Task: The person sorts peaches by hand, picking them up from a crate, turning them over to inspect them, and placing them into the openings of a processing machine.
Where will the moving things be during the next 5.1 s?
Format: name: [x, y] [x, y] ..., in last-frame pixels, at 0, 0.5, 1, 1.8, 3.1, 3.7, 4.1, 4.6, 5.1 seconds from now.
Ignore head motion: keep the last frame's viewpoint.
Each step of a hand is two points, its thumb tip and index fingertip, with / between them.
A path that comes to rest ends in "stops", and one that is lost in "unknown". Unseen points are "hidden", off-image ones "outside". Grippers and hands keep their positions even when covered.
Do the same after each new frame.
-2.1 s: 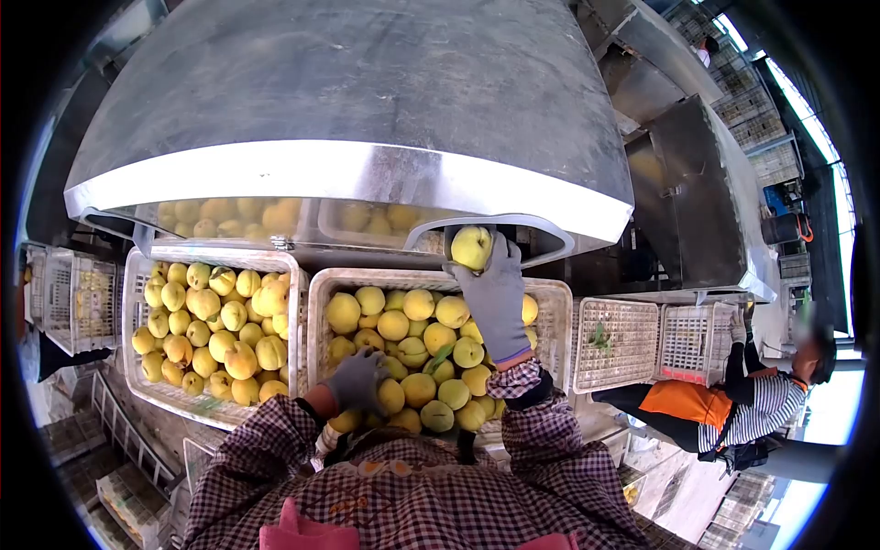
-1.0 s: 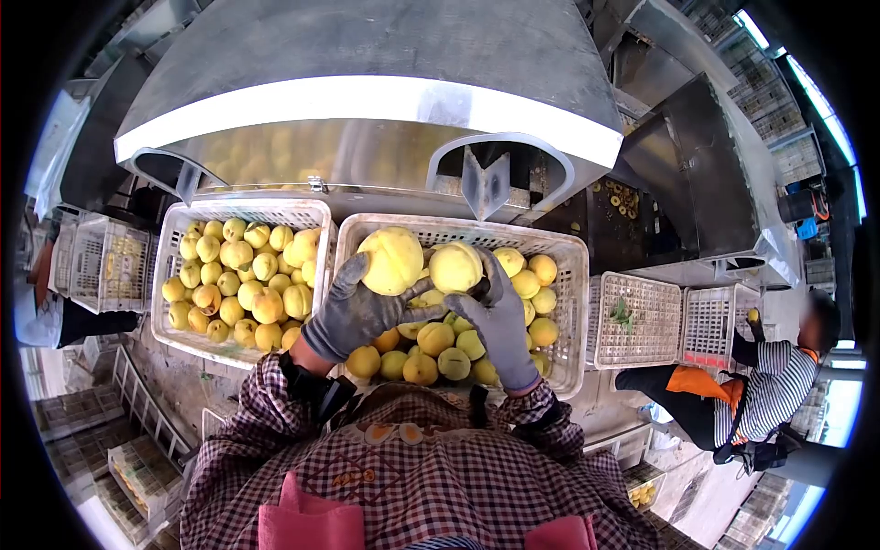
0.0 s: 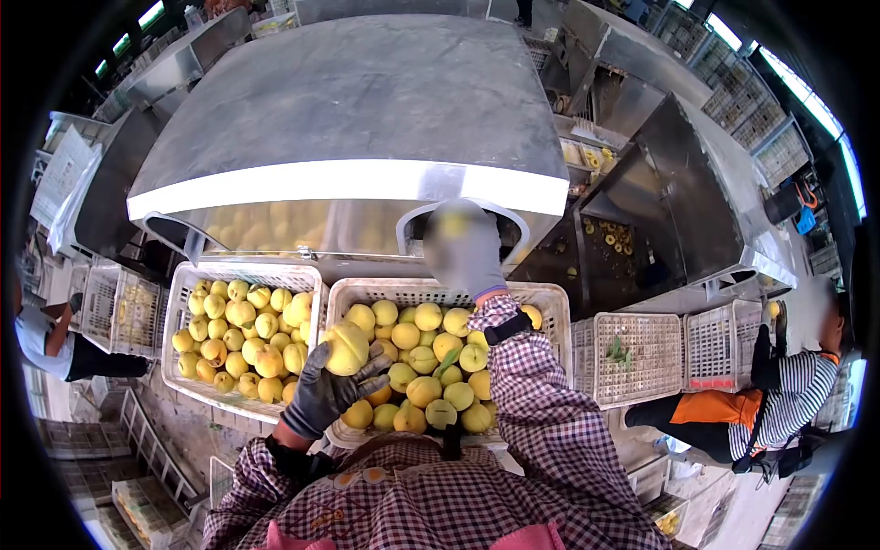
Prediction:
large yellow peach: [344, 348] [396, 327] [404, 340] [457, 225] hidden hidden hidden hidden hidden
golden peach: [424, 392] [424, 392] [424, 392] [424, 392] [400, 378] [361, 353] [383, 342] [437, 307] [456, 218]
yellow peach: hidden hidden hidden hidden [337, 388] [322, 380] [351, 386] [378, 364] [342, 385]
left hand: [323, 336]/[367, 331] [383, 345]/[390, 306] [400, 369]/[397, 290] [363, 360]/[358, 329] [356, 381]/[367, 349] [346, 382]/[344, 321] [376, 376]/[369, 315] [404, 359]/[406, 300] [358, 367]/[365, 342]
right hand: [435, 234]/[462, 219] [399, 351]/[423, 294] [399, 370]/[431, 311] [445, 228]/[478, 211] [395, 405]/[398, 357] [377, 359]/[380, 339] [398, 360]/[409, 314] [428, 326]/[454, 281] [439, 218]/[476, 200]

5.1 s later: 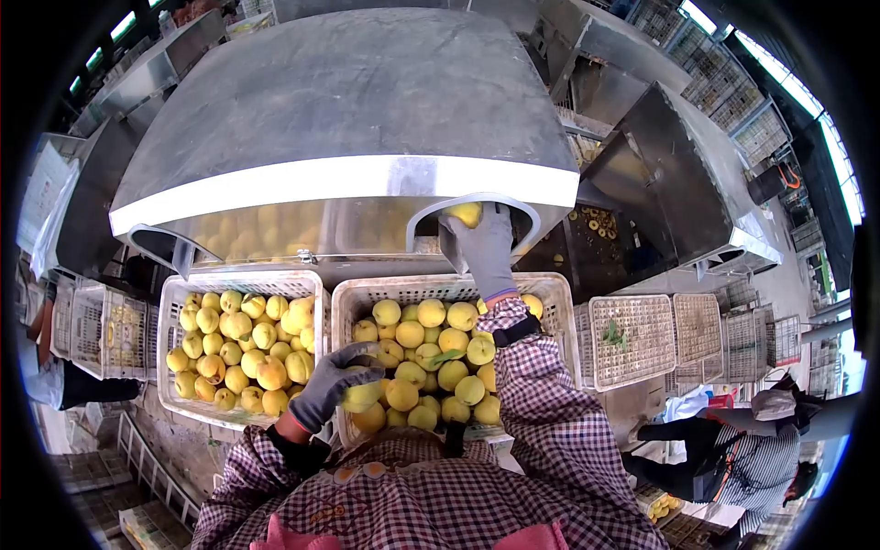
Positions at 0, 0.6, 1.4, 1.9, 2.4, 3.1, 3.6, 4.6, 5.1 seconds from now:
yellow peach: [360, 392] [402, 343] [462, 226] hidden hidden hidden hidden hidden hidden
pale yellow peach: [481, 349] [481, 349] [481, 349] [478, 350] [464, 322] hidden hidden hidden hidden
greenish peach: hidden hidden hidden [436, 414] [420, 404] [377, 351] [423, 341] hidden hidden
orange-yellow peach: hidden hidden hidden hidden [390, 425] [360, 396] [383, 386] [382, 366] [408, 331]
left hand: [377, 372]/[379, 345] [373, 335]/[391, 317] [403, 378]/[390, 347] [423, 414]/[428, 385] [419, 404]/[422, 381] [359, 349]/[375, 342] [406, 360]/[407, 319] [390, 350]/[391, 319] [380, 314]/[407, 311]
right hand: [446, 214]/[481, 194] [408, 367]/[425, 314] [461, 239]/[486, 209] [466, 362]/[492, 330] [464, 335]/[468, 299] [419, 311]/[452, 252] [427, 362]/[436, 313] [457, 222]/[489, 199] [410, 357]/[431, 305]

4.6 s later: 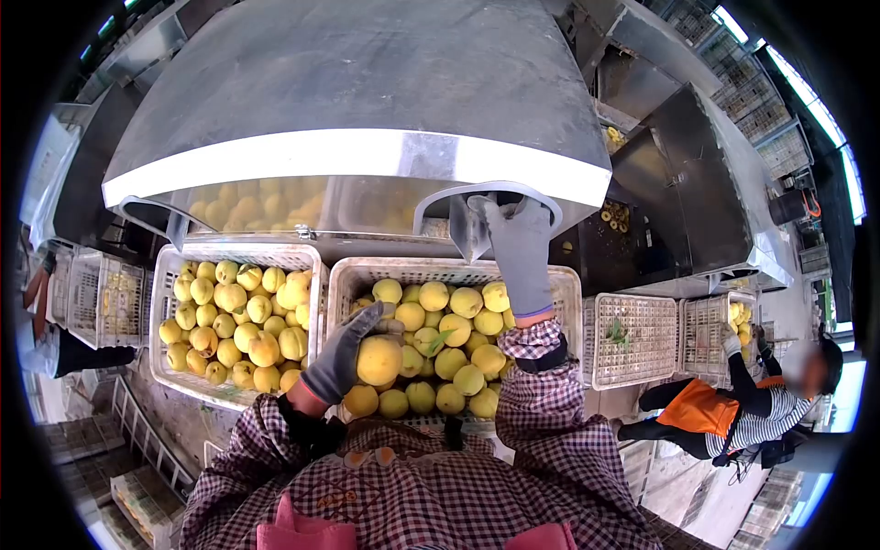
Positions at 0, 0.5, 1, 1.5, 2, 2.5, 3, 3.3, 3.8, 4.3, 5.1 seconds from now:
orange-yellow peach: [378, 359] [409, 325] [479, 249] hidden hidden hidden hidden hidden hidden hidden hidden
yellow-green peach: [469, 379] [469, 379] [469, 379] [469, 379] [466, 364] [477, 274] [478, 201] hidden hidden hidden hidden
golden peach: hidden hidden hidden hidden [409, 363] [397, 344] [374, 351] [401, 326] [435, 331] [477, 242] hidden
left hand: [388, 342]/[392, 308] [380, 305]/[409, 302] [394, 295]/[412, 310] [416, 391]/[422, 350] [403, 368]/[421, 345] [381, 353]/[409, 345] [371, 341]/[386, 323] [377, 309]/[405, 300] [426, 364]/[415, 308] [419, 337]/[401, 285] [385, 390]/[390, 355]
right hand: [472, 209]/[509, 186] [409, 353]/[436, 298] [455, 265]/[497, 233] [453, 323]/[489, 280] [478, 355]/[464, 350] [452, 287]/[486, 250] [453, 211]/[497, 186] [406, 353]/[431, 283] [447, 356]/[445, 321] [455, 256]/[493, 226] [472, 351]/[488, 331]

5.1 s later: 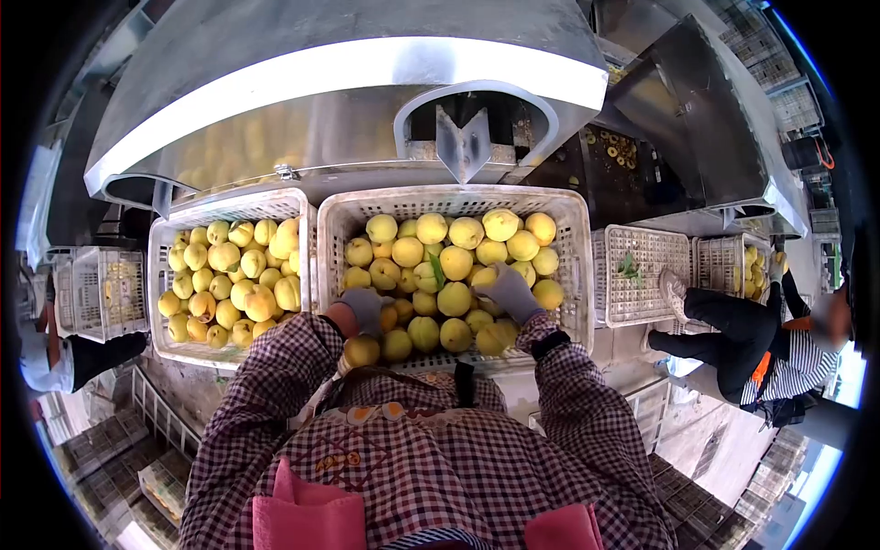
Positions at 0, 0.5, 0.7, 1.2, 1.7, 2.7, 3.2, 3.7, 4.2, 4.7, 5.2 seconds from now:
yellow peach: [485, 283] [468, 255] [424, 263] [419, 252] [426, 240] hidden hidden hidden hidden hidden hidden
orange creased peach: hidden [391, 266] [385, 233] [365, 234] [376, 228] [356, 240] [410, 242] [464, 139] hidden hidden hidden
golden peach: hidden [362, 306] [363, 287] [354, 292] [365, 289] [348, 298] [373, 311] [367, 315] [388, 242] [416, 238] [466, 117]
left hand: [386, 332]/[389, 295] [381, 283]/[395, 258] [358, 242]/[391, 240] [333, 250]/[370, 239] [348, 242]/[381, 232] [338, 255]/[366, 241] [401, 290]/[393, 215] [391, 299]/[398, 239] [359, 224]/[385, 212] [408, 251]/[399, 218] [392, 291]/[392, 273]
right hand: [475, 284]/[492, 262] [506, 238]/[461, 236] [441, 274]/[445, 221] [454, 269]/[447, 236] [453, 254]/[441, 226] [450, 134]/[501, 94] [409, 287]/[447, 209] [445, 150]/[487, 122] [391, 280]/[415, 198] [402, 262]/[443, 201] [459, 123]/[487, 101]

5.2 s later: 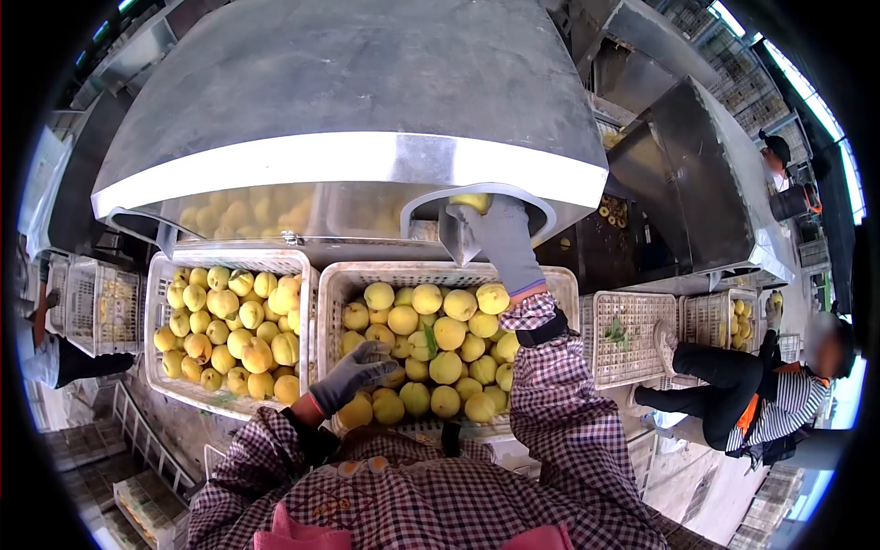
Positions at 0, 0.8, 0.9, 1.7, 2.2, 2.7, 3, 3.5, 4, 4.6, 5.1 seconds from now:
yellow peach: [444, 367] [444, 364] [442, 365] [438, 307] hidden hidden hidden hidden hidden hidden hidden
pale yellow peach: hidden hidden [388, 404] [373, 312] [363, 333] [409, 341] [452, 290] [477, 194] hidden hidden hidden
large golden peach: hidden hidden hidden [367, 367] [356, 387] [366, 395] [378, 389] [367, 371] [395, 347] [473, 238] hidden
left hand: [389, 363]/[388, 343] [392, 420]/[388, 388] [393, 411]/[386, 382] [360, 306]/[379, 293] [346, 325]/[367, 318] [380, 337]/[398, 324] [388, 323]/[416, 329] [349, 313]/[374, 311] [369, 323]/[395, 317] [365, 333]/[395, 342] [345, 348]/[374, 350]
right hand: [462, 208]/[489, 186] [432, 370]/[459, 348] [439, 360]/[447, 351] [429, 318]/[458, 276] [448, 228]/[506, 194] [403, 375]/[426, 311] [437, 310]/[476, 265] [455, 231]/[511, 195] [404, 383]/[420, 324] [454, 239]/[492, 227] [468, 257]/[513, 222]

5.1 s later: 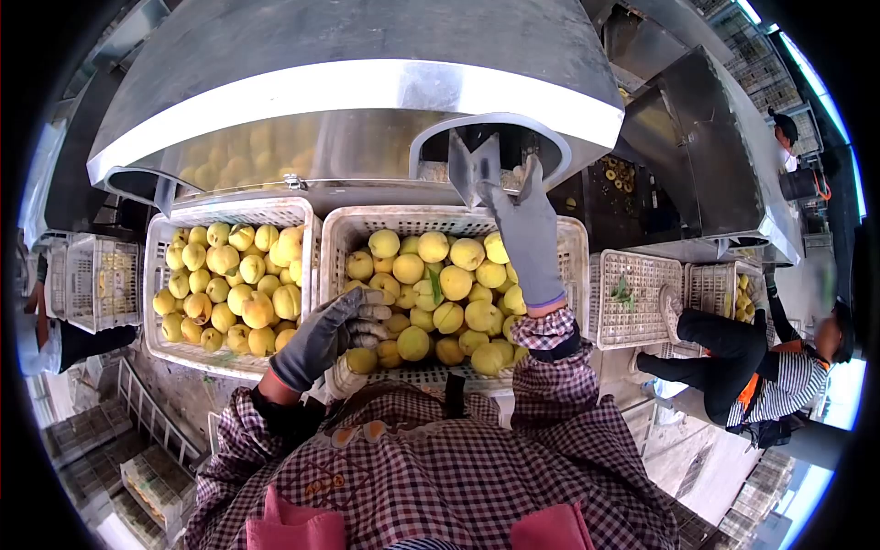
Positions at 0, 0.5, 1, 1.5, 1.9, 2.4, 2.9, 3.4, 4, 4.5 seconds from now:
yellow-green peach: [448, 318] [458, 310] [368, 339] [476, 185] hidden hidden hidden hidden hidden hidden
yellow peach: hidden hidden hidden hidden hidden [464, 349] [472, 303] [466, 259] [474, 148] hidden
large yellow-green peach: hidden hidden hidden hidden hidden [419, 324] [424, 330] [419, 301] [415, 268] [432, 248]
left hand: [348, 291]/[378, 294] [372, 322]/[388, 297] [365, 309]/[384, 303] [353, 281]/[378, 313] [370, 307]/[389, 328] [428, 356]/[428, 317] [446, 314]/[457, 295] [437, 261]/[444, 242] [422, 258]/[437, 223] [403, 222]/[431, 222]
right hand: [479, 195]/[526, 162] [468, 308]/[460, 299] [377, 372]/[392, 300] [455, 190]/[498, 173] [464, 146]/[509, 122] [474, 347]/[472, 334] [493, 296]/[476, 288] [466, 280]/[491, 230] [465, 154]/[491, 136] [433, 276]/[464, 218]

